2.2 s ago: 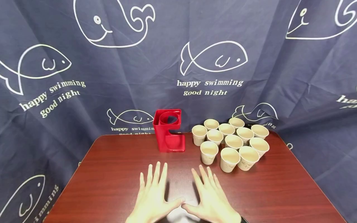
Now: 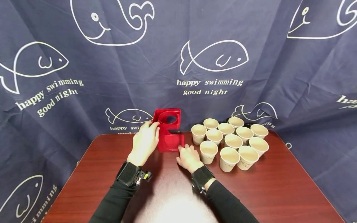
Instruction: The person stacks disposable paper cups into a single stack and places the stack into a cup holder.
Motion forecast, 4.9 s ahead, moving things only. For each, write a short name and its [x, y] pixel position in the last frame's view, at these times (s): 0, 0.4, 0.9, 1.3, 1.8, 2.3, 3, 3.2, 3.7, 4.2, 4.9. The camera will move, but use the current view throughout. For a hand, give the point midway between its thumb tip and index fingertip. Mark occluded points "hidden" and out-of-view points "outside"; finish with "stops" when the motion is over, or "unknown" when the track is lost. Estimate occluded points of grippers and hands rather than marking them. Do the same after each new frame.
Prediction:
red plastic cup holder: [168, 131] [168, 133] [165, 140] [165, 146] [165, 149] stops
left hand: [156, 126] [152, 130] [149, 138] [147, 145] [147, 149] [143, 162] [163, 196] [169, 194] [178, 195] [181, 195] [194, 180]
right hand: [177, 155] [178, 157] [178, 162] [178, 169] [179, 171] [181, 177] [205, 189] [206, 191] [207, 193] [211, 191] [223, 173]

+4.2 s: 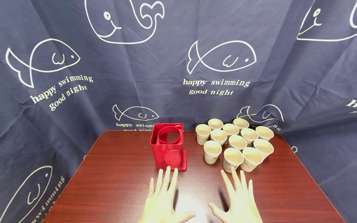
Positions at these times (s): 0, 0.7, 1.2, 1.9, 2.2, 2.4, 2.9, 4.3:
white paper cup: [212, 151] [212, 151] [212, 151] [212, 151] [214, 149] [214, 149] [212, 152] [192, 178]
left hand: [184, 192] [198, 178] [205, 158] [214, 145] [212, 147] [212, 148] [211, 154] [192, 180]
right hand: [214, 190] [227, 172] [235, 166] [258, 163] [264, 166] [261, 166] [254, 167] [219, 175]

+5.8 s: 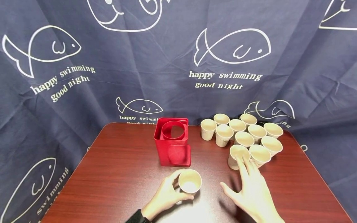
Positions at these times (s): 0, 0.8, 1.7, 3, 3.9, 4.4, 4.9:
white paper cup: [190, 182] [190, 183] [190, 182] [190, 183] [190, 182] [191, 182] [197, 184]
left hand: [190, 186] [190, 187] [190, 186] [190, 186] [191, 186] [193, 186] [198, 187]
right hand: [229, 171] [255, 158] [263, 157] [265, 156] [262, 148] unknown

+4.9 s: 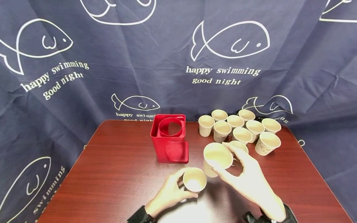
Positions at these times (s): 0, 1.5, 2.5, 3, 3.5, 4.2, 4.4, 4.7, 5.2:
white paper cup: hidden [199, 172] [198, 175] [197, 177] [196, 178] stops

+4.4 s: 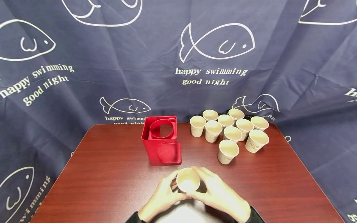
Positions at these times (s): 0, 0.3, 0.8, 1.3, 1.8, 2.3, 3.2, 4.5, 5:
white paper cup: [228, 151] [228, 151] [228, 151] [228, 151] [228, 151] [228, 151] [228, 150] [216, 155] [204, 162]
right hand: [186, 183] [186, 183] [196, 177] [209, 168] [219, 160] [225, 153] [229, 148] [217, 154] [206, 162]

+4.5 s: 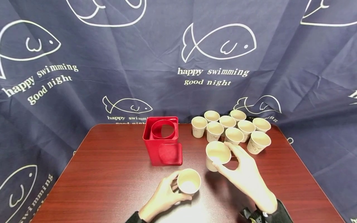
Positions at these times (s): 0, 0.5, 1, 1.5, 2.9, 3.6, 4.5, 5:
white paper cup: [218, 155] [205, 162] [195, 169] [192, 176] [189, 179] stops
right hand: [218, 155] [207, 162] [195, 170] [190, 177] [190, 184] [225, 159] [264, 135] [266, 135]

